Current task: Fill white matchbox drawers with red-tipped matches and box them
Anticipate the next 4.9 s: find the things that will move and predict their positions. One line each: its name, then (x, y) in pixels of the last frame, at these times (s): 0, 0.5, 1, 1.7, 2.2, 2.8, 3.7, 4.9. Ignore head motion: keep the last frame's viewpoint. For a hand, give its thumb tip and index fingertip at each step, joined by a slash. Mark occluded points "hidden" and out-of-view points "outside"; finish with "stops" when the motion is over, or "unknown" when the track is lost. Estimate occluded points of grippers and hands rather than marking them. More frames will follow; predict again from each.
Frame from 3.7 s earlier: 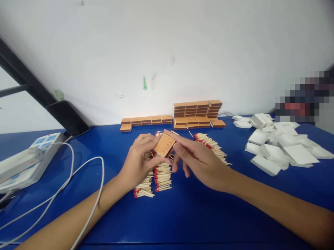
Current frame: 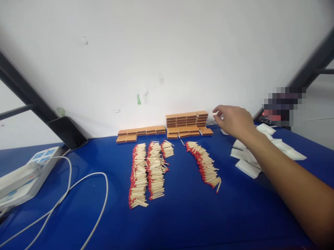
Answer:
white matchbox drawer: (216, 113) (206, 113) (186, 122) (163, 155) (161, 152) (154, 144) (166, 157) (156, 146)
right hand: (216, 115)/(214, 114) (211, 115)/(206, 114) (193, 123)/(187, 123) (174, 152)/(168, 161) (170, 155)/(164, 161) (174, 155)/(174, 157) (171, 153)/(173, 156) (174, 156)/(175, 157)

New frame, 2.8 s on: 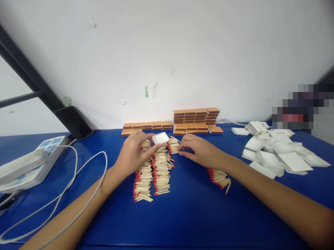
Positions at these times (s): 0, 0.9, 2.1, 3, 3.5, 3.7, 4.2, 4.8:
white matchbox drawer: (161, 139) (174, 153) (163, 141) (164, 144) (165, 145) (165, 145) (172, 153) (166, 144)
left hand: (160, 145)/(158, 138) (174, 163)/(171, 149) (163, 149)/(162, 136) (165, 151)/(164, 139) (165, 152)/(164, 139) (166, 152)/(164, 139) (173, 163)/(173, 146) (166, 152)/(164, 139)

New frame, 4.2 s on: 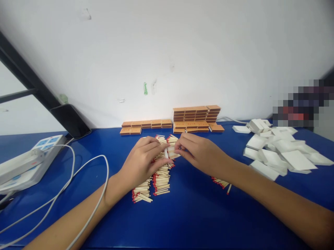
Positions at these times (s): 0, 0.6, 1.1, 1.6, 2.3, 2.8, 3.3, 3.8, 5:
white matchbox drawer: (172, 152) (165, 142) (166, 144) (165, 144) (170, 149) (166, 143) stops
left hand: (173, 162)/(173, 145) (165, 151)/(164, 137) (166, 152)/(164, 138) (166, 153)/(164, 138) (171, 158)/(169, 143) (166, 152)/(165, 139) (167, 153)/(165, 139) stops
right hand: (177, 148)/(179, 152) (181, 151)/(182, 154) (182, 151)/(183, 153) (184, 146)/(186, 149) (177, 146)/(178, 150) (182, 149)/(178, 150) (182, 150)/(183, 153) (181, 150)/(182, 153) (181, 151)/(181, 154)

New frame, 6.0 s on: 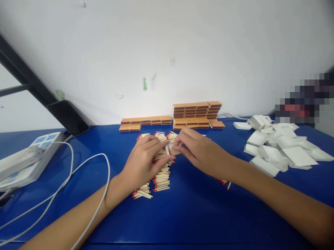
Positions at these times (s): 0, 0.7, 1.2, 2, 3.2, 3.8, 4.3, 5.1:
white matchbox drawer: (172, 149) (166, 140) (167, 140) (167, 142) (171, 147) (165, 139) (170, 145) (164, 139)
red-tipped match: (200, 166) (200, 166) (189, 152) hidden hidden hidden hidden hidden
left hand: (175, 158)/(173, 142) (167, 147)/(165, 136) (166, 148)/(164, 135) (167, 149)/(165, 136) (174, 155)/(172, 141) (166, 146)/(164, 136) (170, 152)/(168, 139) (165, 145)/(162, 135)
right hand: (177, 145)/(178, 149) (196, 160)/(194, 161) (188, 154)/(193, 154) (180, 148)/(182, 150) (176, 144)/(176, 146) (181, 147)/(181, 150) (181, 140)/(181, 143) (181, 146)/(182, 148)

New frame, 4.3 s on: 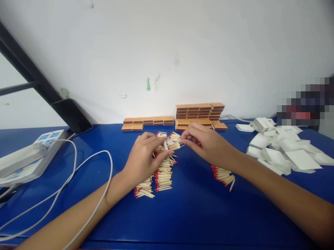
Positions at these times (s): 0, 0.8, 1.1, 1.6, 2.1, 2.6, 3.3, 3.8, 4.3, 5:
white matchbox drawer: (172, 144) (167, 139) (167, 139) (167, 140) (175, 149) (168, 138) (169, 140) (169, 140) (168, 141) (173, 144)
left hand: (173, 152)/(171, 139) (167, 145)/(165, 135) (168, 145)/(165, 136) (168, 146)/(164, 135) (179, 158)/(177, 144) (168, 145)/(165, 135) (169, 146)/(166, 136) (170, 147)/(167, 136) (169, 147)/(167, 136) (175, 153)/(173, 140)
right hand: (183, 140)/(183, 143) (183, 146)/(184, 148) (186, 147)/(187, 150) (188, 147)/(191, 151) (179, 147)/(181, 148) (183, 147)/(183, 147) (182, 147)/(185, 150) (182, 149)/(185, 151) (186, 145)/(189, 148) (181, 142)/(181, 146)

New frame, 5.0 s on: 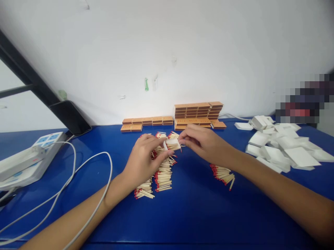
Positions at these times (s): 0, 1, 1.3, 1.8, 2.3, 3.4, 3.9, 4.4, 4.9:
white matchbox drawer: (172, 144) (167, 143) (175, 149) (166, 139) (166, 141) (167, 142) (173, 146) (164, 138) (167, 143)
red-tipped match: hidden (182, 144) (176, 148) hidden hidden hidden hidden hidden hidden
red-tipped match: hidden hidden hidden hidden hidden (179, 151) (172, 146) hidden hidden
red-tipped match: hidden hidden hidden hidden hidden hidden hidden (178, 149) (187, 140)
left hand: (174, 154)/(172, 141) (170, 150)/(167, 138) (176, 159)/(175, 143) (166, 145)/(164, 137) (167, 146)/(165, 137) (168, 148)/(167, 137) (175, 155)/(174, 141) (165, 143)/(163, 135) (169, 148)/(165, 139)
right hand: (180, 142)/(180, 146) (187, 142)/(191, 145) (182, 146)/(184, 149) (185, 148)/(187, 149) (188, 149)/(191, 152) (185, 147)/(187, 151) (178, 144)/(179, 148) (183, 148)/(185, 150) (192, 135)/(195, 140)

